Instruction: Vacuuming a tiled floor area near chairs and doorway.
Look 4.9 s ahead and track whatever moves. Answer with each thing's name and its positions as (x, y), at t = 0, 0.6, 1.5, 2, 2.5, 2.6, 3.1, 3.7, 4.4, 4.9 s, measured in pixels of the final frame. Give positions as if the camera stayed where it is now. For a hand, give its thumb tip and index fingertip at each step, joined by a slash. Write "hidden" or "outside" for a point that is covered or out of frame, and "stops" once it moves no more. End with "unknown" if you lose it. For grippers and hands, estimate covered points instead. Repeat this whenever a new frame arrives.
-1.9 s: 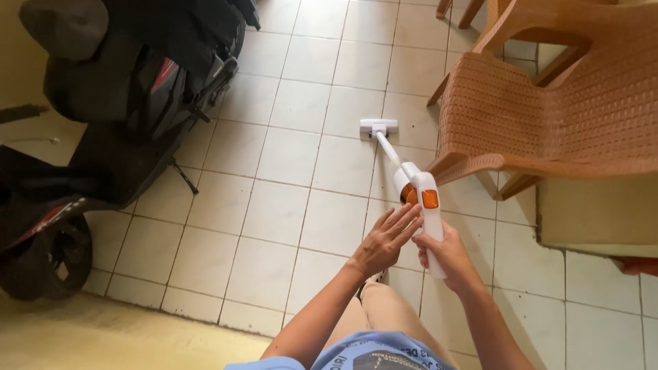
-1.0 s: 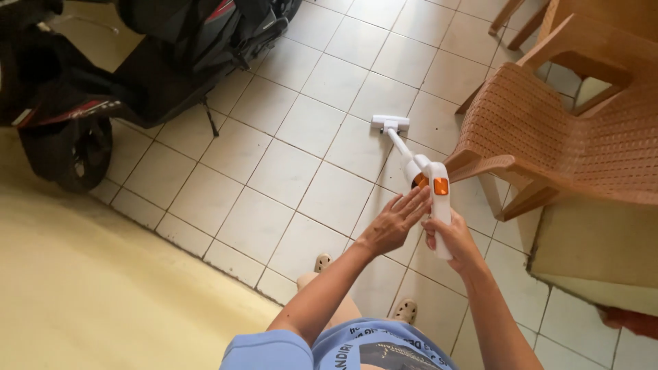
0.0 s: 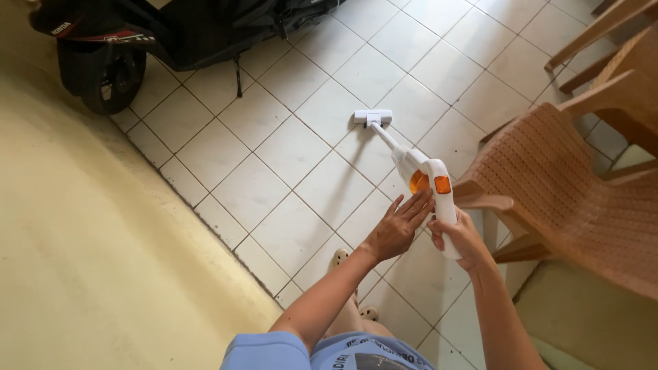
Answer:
white and orange stick vacuum cleaner: (413, 165) (398, 76) (367, 146) (332, 165) (309, 156) (311, 164) (349, 221) (313, 210) (221, 198) (211, 218)
left hand: (414, 224)/(432, 198) (399, 131)/(414, 98) (389, 202)/(399, 170) (364, 216)/(367, 181) (334, 204)/(330, 170) (335, 210)/(332, 176) (381, 262)/(381, 231) (343, 255)/(345, 223) (253, 252)/(232, 226) (232, 245)/(210, 230)
right hand: (431, 224)/(432, 216) (413, 120)/(415, 115) (411, 187)/(403, 176) (379, 194)/(372, 184) (345, 188)/(339, 180) (352, 198)/(345, 188) (407, 255)/(397, 241) (360, 237)/(351, 228) (265, 227)/(262, 216) (258, 254)/(256, 240)

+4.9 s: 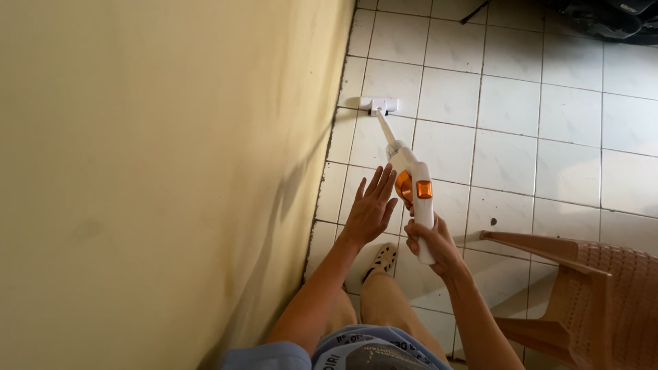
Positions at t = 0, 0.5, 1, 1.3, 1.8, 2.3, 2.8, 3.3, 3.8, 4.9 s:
white and orange stick vacuum cleaner: (404, 164) (412, 155) (437, 128) (443, 117) (419, 134) (404, 139) (407, 148) (419, 165) (424, 164) (419, 107)
left hand: (395, 198)/(393, 171) (393, 196)/(390, 168) (396, 188)/(399, 160) (398, 181)/(399, 154) (383, 182)/(380, 156) (380, 173)/(374, 149) (382, 177)/(378, 153) (392, 190)/(389, 164) (395, 187)/(398, 161) (396, 149)/(393, 127)
right hand: (408, 227)/(412, 214) (414, 212)/(418, 204) (422, 172)/(429, 168) (427, 147)/(429, 150) (399, 170)/(405, 168) (391, 184)/(395, 177) (395, 194)/(400, 188) (406, 211)/(410, 204) (405, 212)/(411, 206) (412, 150)/(415, 148)

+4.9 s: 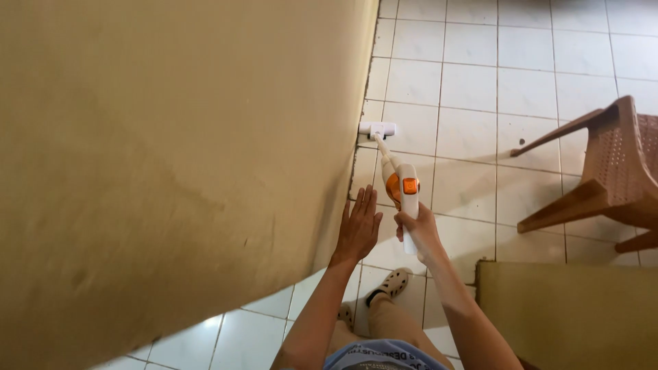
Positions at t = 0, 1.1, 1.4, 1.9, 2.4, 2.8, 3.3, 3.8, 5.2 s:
white and orange stick vacuum cleaner: (395, 173) (403, 139) (410, 150) (414, 170) (416, 183) (410, 195) (421, 181) (421, 192) (433, 207)
left hand: (380, 214)/(373, 191) (384, 178)/(379, 156) (386, 182)/(384, 160) (392, 185)/(392, 164) (395, 191)/(398, 169) (394, 199)/(399, 178) (390, 208)/(394, 186) (395, 202)/(401, 179) (392, 216)/(401, 193)
right hand: (396, 216)/(399, 213) (406, 181)/(409, 177) (412, 197)/(415, 191) (408, 218)/(411, 211) (408, 237)/(410, 229) (402, 249)/(405, 243) (408, 223)/(413, 220) (414, 254)/(418, 251) (412, 258)/(417, 253)

